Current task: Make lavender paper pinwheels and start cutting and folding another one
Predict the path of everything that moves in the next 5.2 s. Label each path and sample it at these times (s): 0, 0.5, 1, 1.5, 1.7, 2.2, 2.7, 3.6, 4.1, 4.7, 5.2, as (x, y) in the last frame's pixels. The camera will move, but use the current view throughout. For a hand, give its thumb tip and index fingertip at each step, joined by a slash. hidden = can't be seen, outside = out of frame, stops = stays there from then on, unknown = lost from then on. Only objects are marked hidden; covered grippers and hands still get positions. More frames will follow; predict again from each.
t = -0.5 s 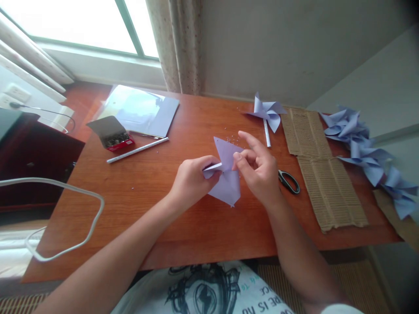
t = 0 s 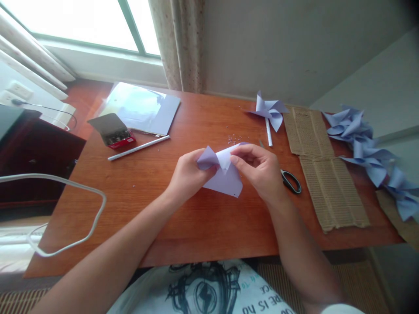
lavender paper pinwheel: (222, 167) (221, 167) (222, 168) (221, 168) (221, 168) (221, 165) (221, 168) (211, 153) (210, 151) (212, 153) (214, 154)
left hand: (217, 167)/(214, 168) (224, 168)/(217, 166) (224, 169)/(217, 165) (224, 168)/(217, 165) (224, 169)/(218, 164) (219, 158)/(222, 157) (224, 168)/(220, 161) (214, 153)/(207, 153) (212, 153)/(205, 155) (216, 155)/(210, 155) (219, 155)/(215, 151)
right hand: (230, 157)/(231, 155) (227, 160)/(229, 156) (229, 159)/(229, 158) (228, 160)/(229, 159) (229, 159)/(229, 159) (232, 158)/(231, 155) (231, 159)/(228, 158) (203, 189)/(205, 176) (208, 178)/(203, 181) (218, 169)/(211, 167) (224, 162)/(219, 162)

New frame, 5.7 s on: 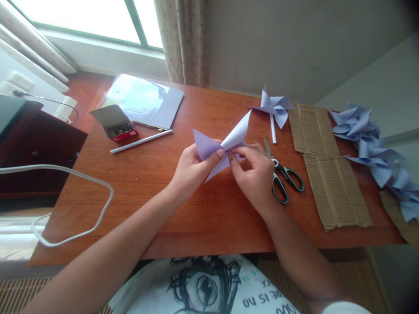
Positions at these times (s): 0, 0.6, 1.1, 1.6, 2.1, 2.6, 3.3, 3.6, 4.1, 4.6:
lavender paper pinwheel: (221, 148) (230, 149) (221, 151) stops
left hand: (229, 151)/(226, 146) (235, 171)/(236, 150) (227, 157)/(223, 152) (227, 158)/(222, 154) (229, 160)/(223, 158) (230, 160)/(223, 156) (230, 160)/(226, 155) (231, 159)/(225, 155) (233, 161)/(224, 154) (233, 161)/(225, 153)

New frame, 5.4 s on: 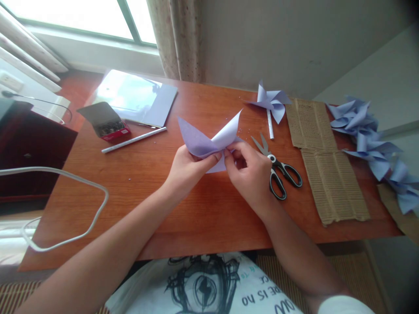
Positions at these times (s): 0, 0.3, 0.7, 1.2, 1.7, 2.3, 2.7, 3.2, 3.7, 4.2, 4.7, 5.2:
lavender paper pinwheel: (215, 147) (214, 147) (214, 147) (213, 147) (211, 145) (192, 132) (190, 132) (189, 130) (190, 130) (198, 137) (205, 143) (211, 147)
left hand: (224, 157)/(219, 151) (224, 155)/(219, 150) (222, 154)/(219, 151) (222, 155)/(218, 152) (219, 150)/(213, 150) (191, 131)/(189, 130) (190, 131)/(187, 129) (189, 129)/(186, 128) (191, 129)/(187, 127) (200, 134)/(198, 135) (212, 142)/(207, 145) (218, 149)/(215, 151)
right hand: (227, 153)/(226, 154) (227, 153)/(226, 152) (226, 153)/(224, 154) (226, 153)/(224, 154) (228, 154)/(224, 153) (247, 143)/(241, 134) (235, 154)/(229, 138) (237, 150)/(238, 142) (235, 153)/(235, 146) (227, 157)/(218, 142) (220, 158)/(217, 161) (218, 156)/(217, 159)

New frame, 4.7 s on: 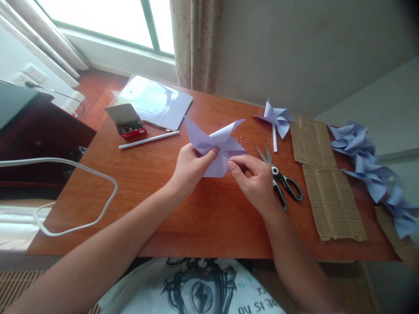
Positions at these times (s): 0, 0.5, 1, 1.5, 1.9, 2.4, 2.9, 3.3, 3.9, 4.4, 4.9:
lavender paper pinwheel: (217, 149) (221, 153) (222, 154) (224, 156) (222, 154) (225, 157) (227, 159) (227, 160) (223, 154) (224, 155) (226, 155)
left hand: (224, 149)/(218, 151) (229, 156)/(225, 157) (230, 157)/(227, 157) (233, 159)/(229, 159) (228, 158)/(223, 162) (228, 158)/(225, 159) (232, 162)/(229, 162) (231, 162)/(227, 164) (224, 154)/(221, 152) (227, 155)/(224, 153) (229, 159)/(223, 163)
right hand: (229, 164)/(226, 166) (228, 162)/(226, 165) (230, 162)/(229, 165) (233, 161)/(231, 166) (231, 161)/(229, 164) (233, 161)/(236, 146) (232, 162)/(242, 140) (230, 162)/(242, 140) (227, 166)/(238, 139) (229, 163)/(237, 140) (233, 160)/(241, 151)

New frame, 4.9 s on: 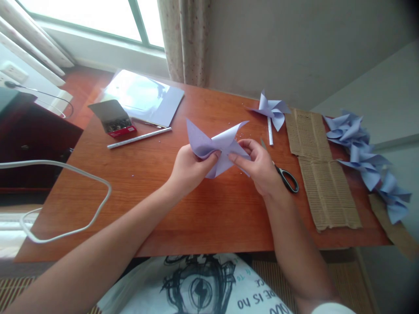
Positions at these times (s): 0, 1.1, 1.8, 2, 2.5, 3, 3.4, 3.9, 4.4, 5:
lavender paper pinwheel: (219, 151) (223, 156) (230, 159) (229, 159) (232, 161) (229, 156) (213, 144) (217, 147) stops
small metal thumbtack: hidden hidden hidden hidden hidden hidden (248, 141) (226, 151) stops
left hand: (222, 154)/(217, 159) (224, 159)/(220, 162) (230, 161)/(230, 157) (231, 161)/(231, 155) (231, 165)/(234, 162) (229, 157)/(230, 153) (217, 146)/(211, 149) (218, 152)/(211, 161) (220, 154)/(217, 159) (222, 155)/(216, 161)
right hand: (226, 155)/(235, 146) (224, 158)/(227, 159) unknown

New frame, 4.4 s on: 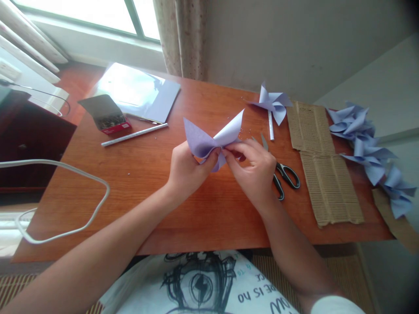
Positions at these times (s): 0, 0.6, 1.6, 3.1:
right hand: (225, 150)/(223, 152) (227, 150)/(224, 153) (227, 150)/(224, 154) (227, 154)/(237, 141)

